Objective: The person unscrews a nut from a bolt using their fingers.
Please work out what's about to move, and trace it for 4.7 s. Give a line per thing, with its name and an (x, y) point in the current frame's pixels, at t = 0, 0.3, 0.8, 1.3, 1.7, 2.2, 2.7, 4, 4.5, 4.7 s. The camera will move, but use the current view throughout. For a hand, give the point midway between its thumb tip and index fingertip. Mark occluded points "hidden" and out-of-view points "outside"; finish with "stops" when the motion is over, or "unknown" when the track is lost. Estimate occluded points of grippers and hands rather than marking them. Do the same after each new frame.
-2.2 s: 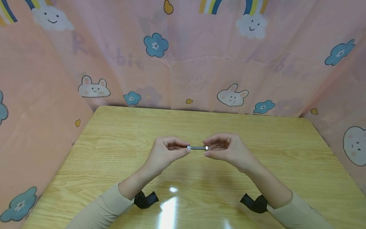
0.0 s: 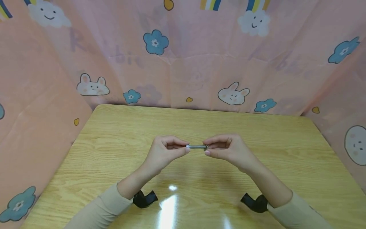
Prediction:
silver metal bolt: (196, 147) (195, 147) (194, 146) (195, 146) (193, 146) (192, 148) (190, 148) (192, 156) (191, 158) (190, 158)
silver hex nut: (206, 147) (208, 147) (209, 146) (210, 147) (212, 147) (216, 148) (216, 148) (209, 155) (208, 157) (207, 158)
left hand: (194, 147) (194, 147) (192, 147) (192, 147) (191, 146) (191, 148) (190, 148) (194, 155) (193, 156) (192, 157)
right hand: (209, 147) (211, 147) (212, 147) (213, 148) (215, 148) (219, 148) (220, 149) (213, 154) (212, 157) (210, 158)

